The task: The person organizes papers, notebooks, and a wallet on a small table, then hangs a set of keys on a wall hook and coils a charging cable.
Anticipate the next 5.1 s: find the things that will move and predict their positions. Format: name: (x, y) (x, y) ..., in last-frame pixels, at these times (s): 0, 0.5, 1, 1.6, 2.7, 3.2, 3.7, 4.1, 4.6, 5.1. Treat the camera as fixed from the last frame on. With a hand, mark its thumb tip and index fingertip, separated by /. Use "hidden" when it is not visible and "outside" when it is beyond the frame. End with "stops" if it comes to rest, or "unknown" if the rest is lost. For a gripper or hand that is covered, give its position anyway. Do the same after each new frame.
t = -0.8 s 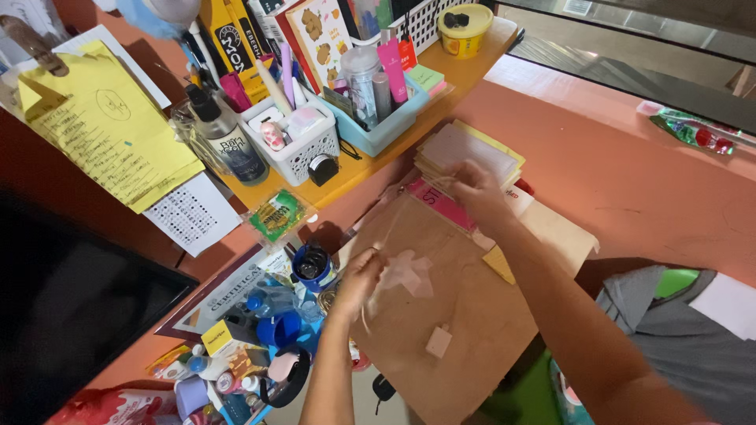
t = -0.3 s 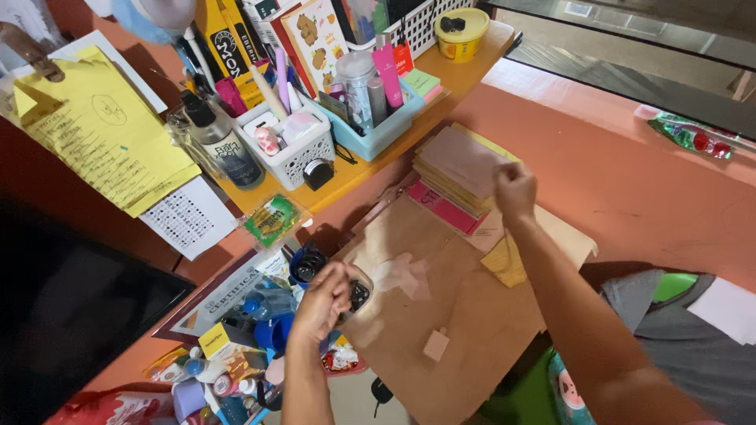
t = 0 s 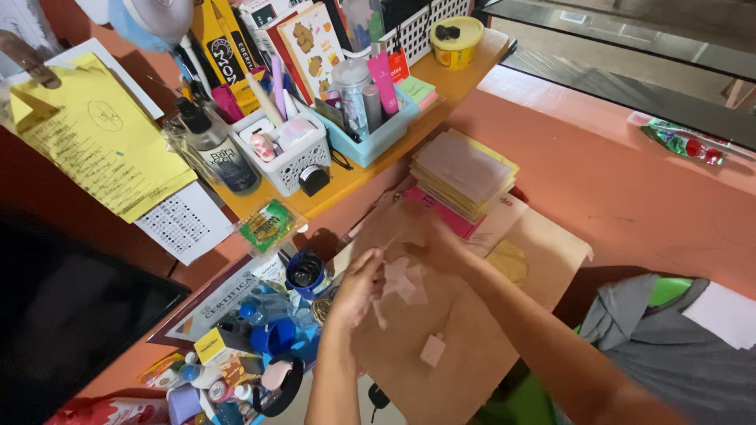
white charging cable with plug adapter: (378, 293) (401, 268) (412, 290) (407, 304) (369, 283) (398, 300) (378, 281) (406, 283) (415, 253) (416, 251)
left hand: (376, 251)/(379, 261) (393, 256)/(406, 263) (405, 273)/(413, 280) (375, 273)/(391, 272) (336, 263)/(350, 259) (392, 292)/(410, 295) (348, 253)/(361, 248) (403, 264)/(413, 266) (404, 233)/(408, 235) (412, 258)/(410, 265)
right hand: (409, 241)/(408, 213) (406, 264)/(397, 258) (422, 309)/(422, 304) (419, 283)/(412, 287) (397, 298)/(395, 301) (403, 282)/(401, 275) (396, 298)/(405, 304) (424, 260)/(432, 258) (415, 274)/(414, 279) (436, 269)/(410, 250)

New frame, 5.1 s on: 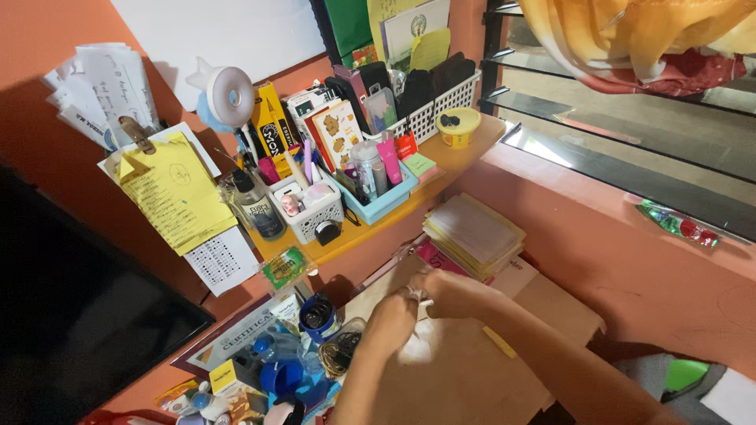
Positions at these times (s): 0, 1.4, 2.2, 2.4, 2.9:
white charging cable with plug adapter: (416, 295) (410, 304) (409, 292) (413, 292) (443, 271)
left hand: (412, 301)/(410, 308) (400, 298)/(394, 291) (407, 295)/(396, 282) (401, 297)/(405, 292) (368, 303)/(372, 292)
right hand: (431, 313)/(410, 294) (418, 296)/(418, 299) (419, 284)/(418, 291) (422, 280)/(422, 285) (455, 265)/(457, 273)

